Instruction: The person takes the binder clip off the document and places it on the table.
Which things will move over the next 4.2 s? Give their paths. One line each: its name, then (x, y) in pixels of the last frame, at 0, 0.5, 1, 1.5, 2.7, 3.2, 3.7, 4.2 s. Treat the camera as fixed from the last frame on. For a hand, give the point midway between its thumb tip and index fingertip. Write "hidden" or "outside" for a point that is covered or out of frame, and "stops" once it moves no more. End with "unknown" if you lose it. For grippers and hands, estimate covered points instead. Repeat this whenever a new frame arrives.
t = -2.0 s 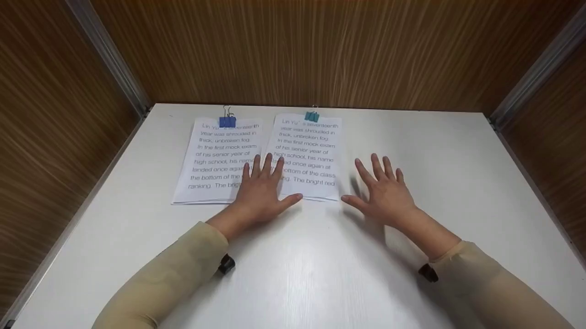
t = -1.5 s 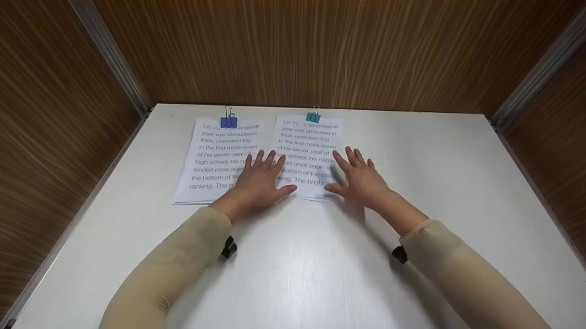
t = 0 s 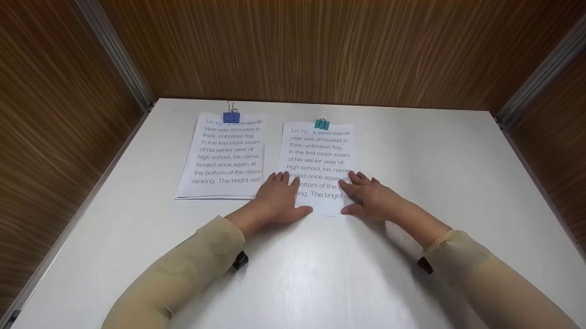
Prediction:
stack of printed white paper: (318, 167) (323, 175) (326, 184) (330, 192) (335, 203) stops
teal binder clip: (321, 124) (327, 131) (330, 137) (332, 143) (336, 151) stops
left hand: (309, 190) (315, 201) (320, 210) (325, 221) (323, 193) (312, 152) stops

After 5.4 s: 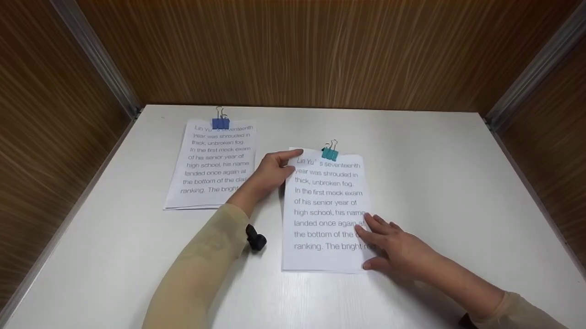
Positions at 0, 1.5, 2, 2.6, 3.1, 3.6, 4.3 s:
stack of printed white paper: (328, 209) (336, 211) (340, 217) (341, 220) (342, 218) (341, 218) (335, 217)
teal binder clip: (330, 154) (347, 149) (354, 152) (358, 153) (358, 152) (358, 151) (400, 145)
left hand: (304, 158) (312, 153) (316, 155) (319, 157) (318, 156) (317, 156) (311, 157)
right hand: (365, 243) (393, 139) (380, 129) (369, 130) (366, 129) (369, 133) (412, 130)

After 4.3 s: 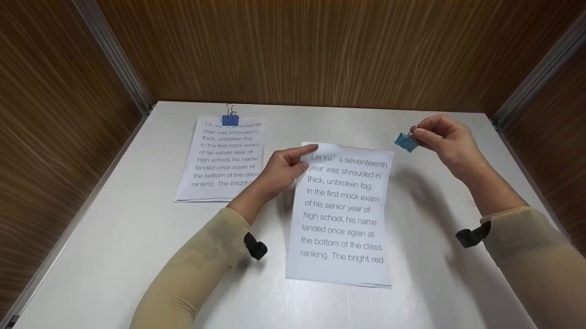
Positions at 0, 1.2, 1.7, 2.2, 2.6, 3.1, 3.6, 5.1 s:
stack of printed white paper: (342, 212) (341, 213) (341, 214) (342, 213) (341, 213) (341, 215) (340, 217) (369, 197)
teal binder clip: (407, 142) (445, 177) (448, 177) (450, 175) stops
left hand: (318, 153) (317, 155) (316, 155) (318, 156) (316, 157) (317, 162) (321, 197) (348, 206)
right hand: (419, 128) (457, 163) (459, 163) (460, 159) (465, 153) (419, 165) (379, 206) (397, 216)

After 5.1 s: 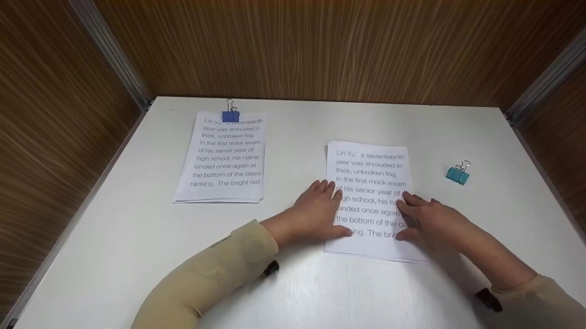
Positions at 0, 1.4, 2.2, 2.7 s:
stack of printed white paper: (372, 198) (397, 190) stops
right hand: (401, 218) (424, 209) (422, 202) (365, 194)

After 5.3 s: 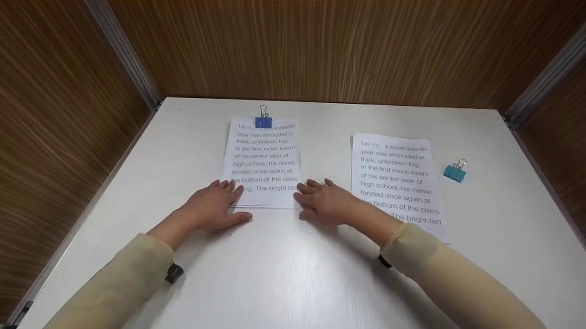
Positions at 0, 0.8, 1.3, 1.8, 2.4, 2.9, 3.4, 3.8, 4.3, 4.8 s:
stack of printed white paper: (261, 162) (281, 173) (282, 173) (288, 179) stops
blue binder clip: (263, 122) (281, 130) (281, 130) (286, 134) stops
left hand: (251, 199) (271, 215) (269, 214) (274, 222) (274, 199) (272, 149) (270, 139) (267, 137) (271, 138) (274, 134)
right hand: (302, 203) (325, 219) (325, 219) (330, 227) stops

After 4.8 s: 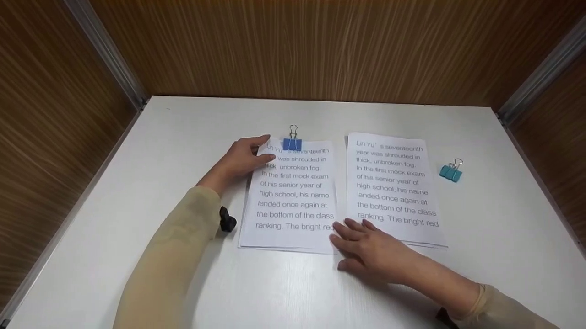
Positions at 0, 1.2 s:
right hand: (338, 248) (344, 220)

